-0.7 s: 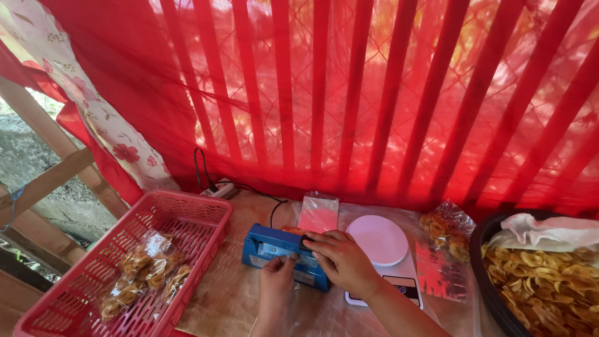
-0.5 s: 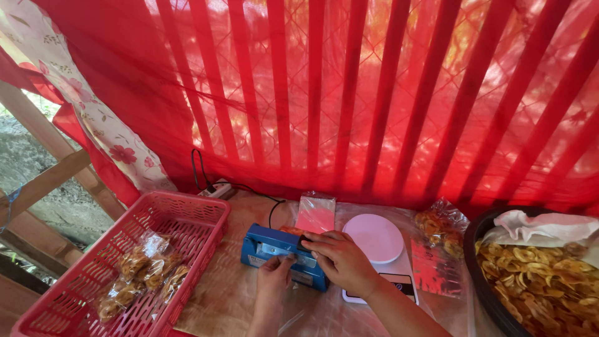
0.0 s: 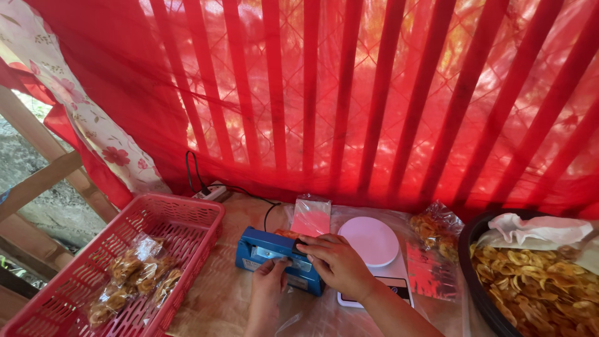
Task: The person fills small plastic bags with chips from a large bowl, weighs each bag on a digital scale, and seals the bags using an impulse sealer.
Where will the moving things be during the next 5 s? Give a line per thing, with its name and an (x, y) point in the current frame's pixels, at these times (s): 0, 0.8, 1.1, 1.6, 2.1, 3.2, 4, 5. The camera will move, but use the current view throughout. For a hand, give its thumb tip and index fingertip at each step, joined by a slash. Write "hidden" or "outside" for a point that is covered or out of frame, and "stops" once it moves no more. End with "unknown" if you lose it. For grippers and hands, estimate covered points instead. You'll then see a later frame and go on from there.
small bag of chips: (287, 236) (291, 246) (296, 247) (365, 267) (363, 277) (186, 247) stops
clear plastic bag: hidden hidden hidden hidden hidden hidden (428, 300) (411, 288)
left hand: (283, 258)/(288, 264) (285, 257)/(291, 262) (288, 247)/(294, 252) (350, 247)/(358, 248) (353, 275)/(354, 263) (214, 246)/(187, 229) (398, 288)/(407, 285) (398, 293)/(402, 284)
right hand: (310, 258)/(298, 245) (304, 247)/(294, 234) (297, 236)/(296, 201) (349, 273)/(343, 263) (365, 275)/(352, 267) (435, 300)/(434, 288) (461, 286)/(451, 284) (433, 295)/(423, 274)

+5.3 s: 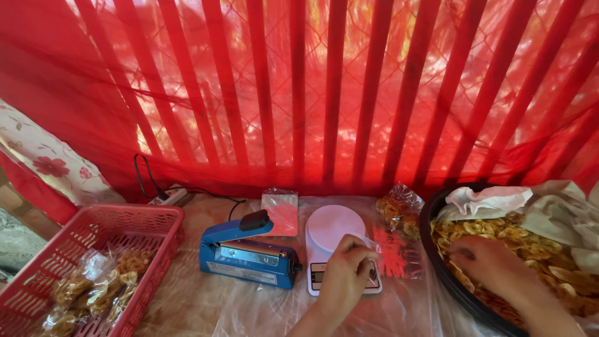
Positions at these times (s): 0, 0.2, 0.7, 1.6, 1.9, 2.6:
clear plastic bag: (371, 259) (378, 258) (380, 251) (405, 260) (400, 262) (378, 243)
handful of chips: hidden hidden hidden (427, 228) (397, 247) (377, 241)
left hand: (366, 262)/(374, 257) (368, 257)/(375, 250) (363, 253)/(373, 238) (393, 264)/(404, 241) (397, 258)/(393, 238) (373, 235)/(369, 228)
right hand: (452, 259)/(451, 252) (474, 290)/(467, 255) (486, 280)/(477, 259) (438, 225)/(427, 222) (404, 242)/(395, 236) (413, 206)/(401, 200)

